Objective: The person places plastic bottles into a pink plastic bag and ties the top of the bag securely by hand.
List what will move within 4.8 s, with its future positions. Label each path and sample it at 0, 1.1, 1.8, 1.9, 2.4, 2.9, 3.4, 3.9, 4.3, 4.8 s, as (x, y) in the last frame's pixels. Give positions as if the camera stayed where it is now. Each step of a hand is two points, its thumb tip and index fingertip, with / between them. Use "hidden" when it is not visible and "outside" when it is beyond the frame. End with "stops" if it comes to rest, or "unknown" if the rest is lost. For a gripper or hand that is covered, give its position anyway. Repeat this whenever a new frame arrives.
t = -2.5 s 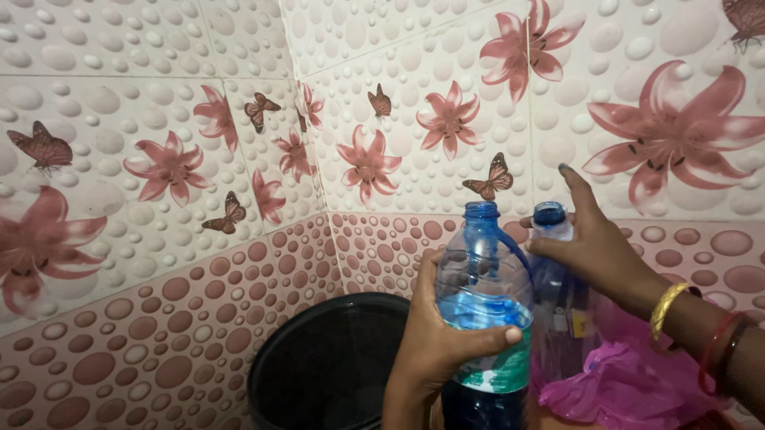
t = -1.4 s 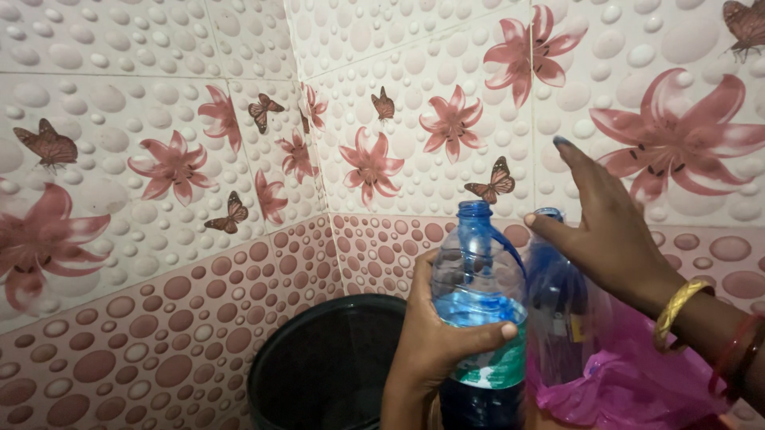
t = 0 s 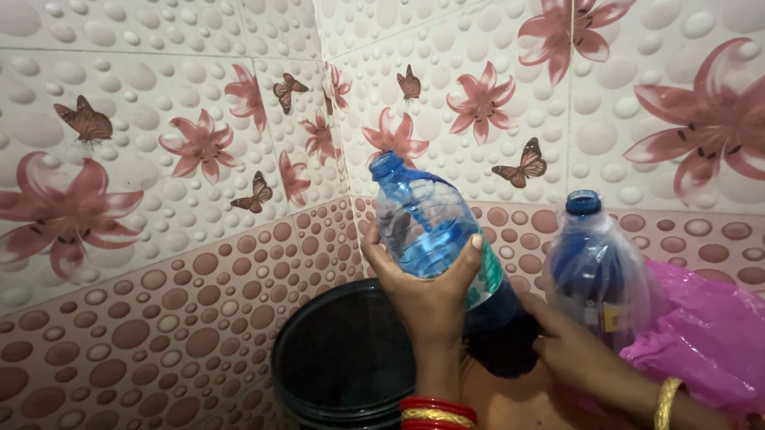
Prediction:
clear bottle of blue liquid with green label: (457, 265) (459, 273) (482, 291) (484, 290) (488, 294) (482, 291) (492, 297) (493, 296) (486, 298) (478, 287)
left hand: (477, 237)/(389, 213) (482, 245)/(396, 220) (516, 267)/(429, 225) (519, 265)/(434, 220) (523, 281)/(449, 225) (522, 277)/(443, 223) (534, 286)/(458, 224) (535, 290)/(458, 227) (526, 289)/(451, 226) (519, 266)/(431, 222)
right hand: (535, 347)/(504, 290) (522, 325)/(476, 242) (524, 236)/(474, 131) (540, 229)/(489, 123) (552, 202)/(488, 82) (556, 166)/(473, 134) (550, 184)/(482, 161) (503, 172)/(481, 182) (537, 176)/(467, 181) (541, 226)/(489, 181)

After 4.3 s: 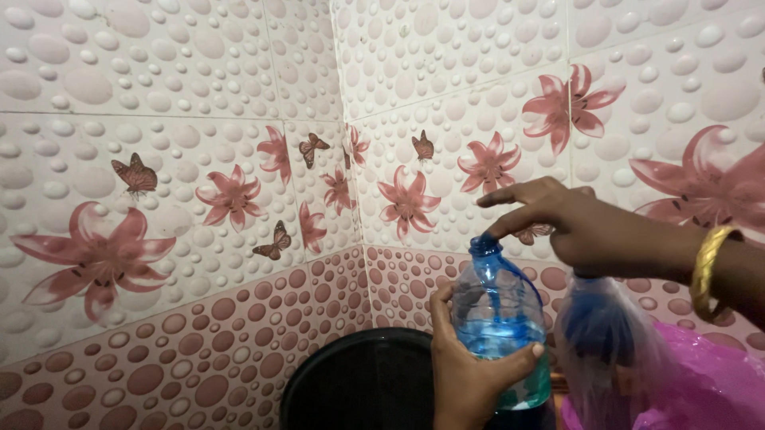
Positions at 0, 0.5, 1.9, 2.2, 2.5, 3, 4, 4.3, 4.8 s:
clear bottle of blue liquid with green label: (502, 352) (494, 341) (490, 341) (486, 340) (493, 339) (497, 344) (505, 345) (506, 346) (500, 350)
left hand: (541, 345)/(467, 280) (533, 322)/(448, 276) (524, 318)/(443, 279) (521, 318)/(440, 276) (529, 314)/(441, 273) (535, 326)/(445, 274) (546, 326)/(461, 281) (550, 328)/(460, 278) (541, 330)/(460, 284)
right hand: (545, 238)/(482, 240) (551, 284)/(501, 240) (560, 336)/(519, 287) (560, 337)/(516, 270) (531, 318)/(505, 255) (550, 267)/(496, 209) (547, 206)/(485, 220) (560, 249)/(484, 229) (587, 275)/(521, 222)

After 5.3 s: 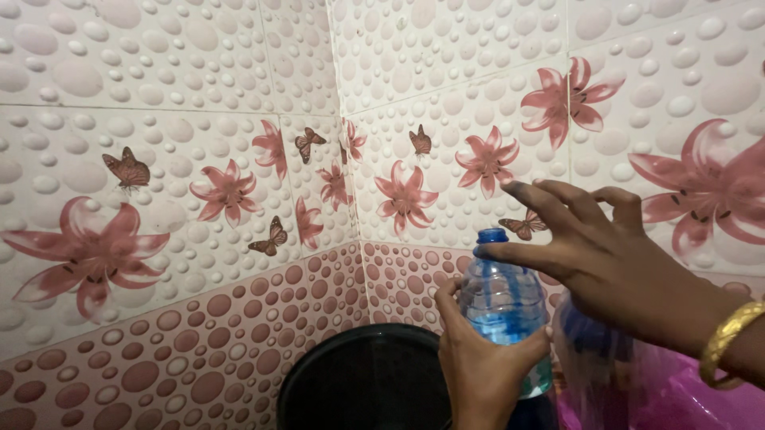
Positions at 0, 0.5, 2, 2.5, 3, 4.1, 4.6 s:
clear bottle of blue liquid with green label: (507, 343) (501, 342) (503, 341) (514, 346) (562, 367) (584, 394) (555, 378)
teal bottle cap: hidden hidden hidden hidden outside outside (553, 234)
left hand: (547, 329)/(463, 279) (545, 327)/(460, 278) (545, 328)/(463, 276) (555, 329)/(471, 274) (602, 347)/(502, 278) (630, 385)/(535, 296) (597, 356)/(502, 290)
right hand: (570, 261)/(490, 244) (614, 262)/(525, 241) (560, 268)/(511, 207) (598, 266)/(536, 220) (649, 413)/(619, 376) outside (541, 254)/(525, 210)

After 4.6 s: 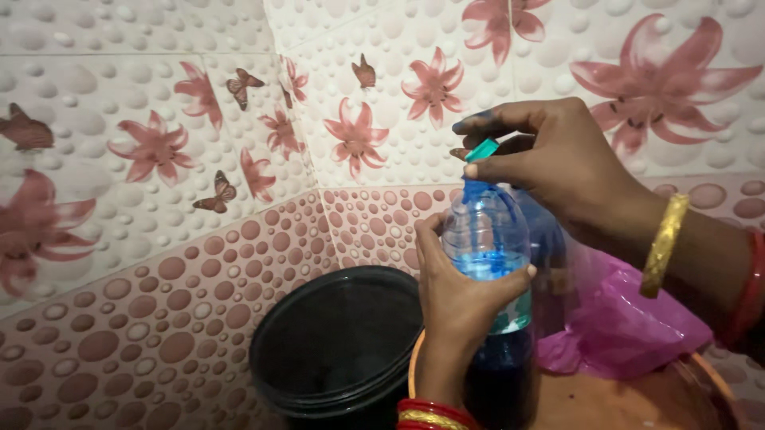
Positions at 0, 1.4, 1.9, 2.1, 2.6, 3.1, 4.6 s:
clear bottle of blue liquid with green label: (490, 293) (475, 293) (473, 293) (479, 294) (476, 289) (490, 298) (490, 298)
teal bottle cap: (482, 150) hidden hidden hidden (467, 184) (472, 188) (472, 188)
left hand: (530, 268)/(445, 217) (514, 273)/(436, 228) (513, 274)/(437, 230) (516, 276)/(442, 227) (518, 277)/(429, 223) (509, 232)/(403, 180) (668, 353)/(665, 340)
right hand: (474, 173)/(458, 131) (434, 195)/(421, 142) (443, 178)/(445, 160) (446, 178)/(428, 174) (446, 167)/(463, 148) (593, 216)/(574, 208) (655, 381)/(654, 363)

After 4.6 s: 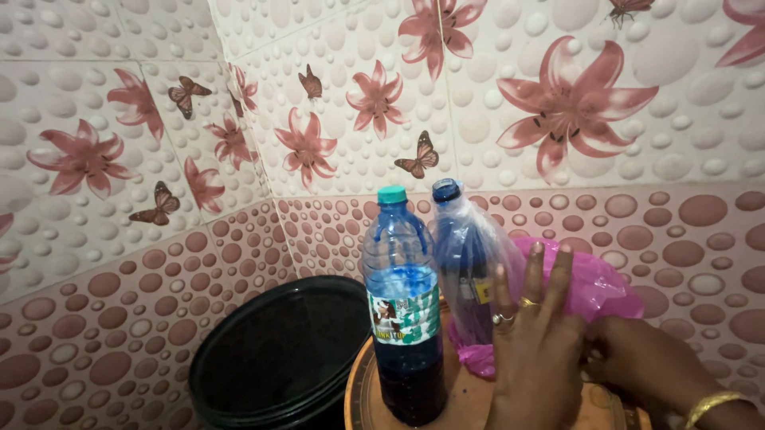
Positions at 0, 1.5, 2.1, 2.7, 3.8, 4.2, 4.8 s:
dark bottle wrapped in clear plastic: (469, 277) (469, 277) (458, 267) (471, 280) (481, 283) (485, 288) (490, 285)
black bottle cap: hidden (499, 165) (452, 178) hidden (469, 198) (472, 199) hidden
left hand: (582, 344)/(579, 332) (544, 248)/(484, 196) (546, 256)/(483, 209) (505, 223)/(460, 207) (484, 216)/(460, 206) (489, 214)/(465, 205) (485, 222)/(469, 204)
right hand: (585, 371)/(585, 353) (493, 183)/(489, 153) (463, 187)/(435, 180) (477, 199)/(468, 194) (463, 184)/(506, 181) (476, 205)/(470, 196) (453, 204)/(503, 194)

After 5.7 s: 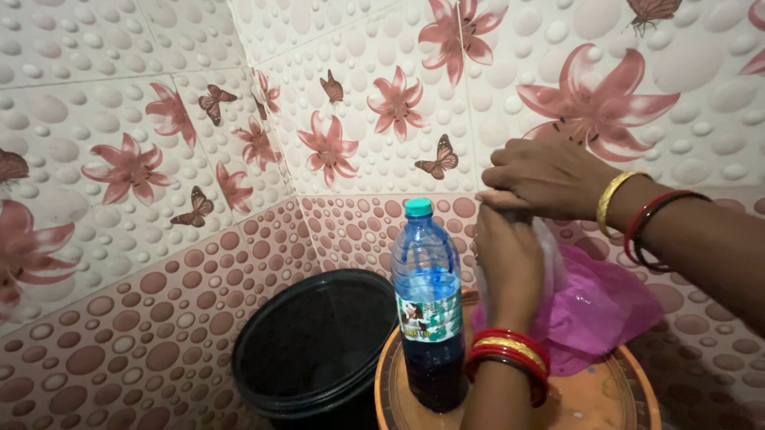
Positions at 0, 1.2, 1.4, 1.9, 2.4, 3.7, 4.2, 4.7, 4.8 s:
dark bottle wrapped in clear plastic: (514, 281) (514, 277) (516, 275) (517, 276) (519, 277) (530, 276) (538, 281) (551, 271) (553, 265)
black bottle cap: hidden hidden (503, 192) (506, 192) (510, 195) (537, 190) (544, 192) (552, 186) (549, 185)
pink plastic bag: (594, 307) (594, 307) (594, 307) (596, 312) (596, 294) (601, 281) (601, 298) (609, 284) (613, 280)
left hand: (521, 216)/(507, 204) (516, 220)/(498, 204) (522, 209)/(492, 198) (526, 210)/(497, 198) (532, 212)/(505, 204) (556, 209)/(526, 198) (561, 211)/(528, 197) (571, 208)/(536, 200) (573, 209)/(535, 200)
right hand: (480, 198)/(509, 190) (475, 193)/(518, 196) (510, 167)/(516, 167) (566, 265)/(557, 244) (570, 207)/(576, 203) (541, 170)/(535, 168) (602, 224)/(594, 209) (555, 176)/(576, 185) (561, 171)/(544, 169)

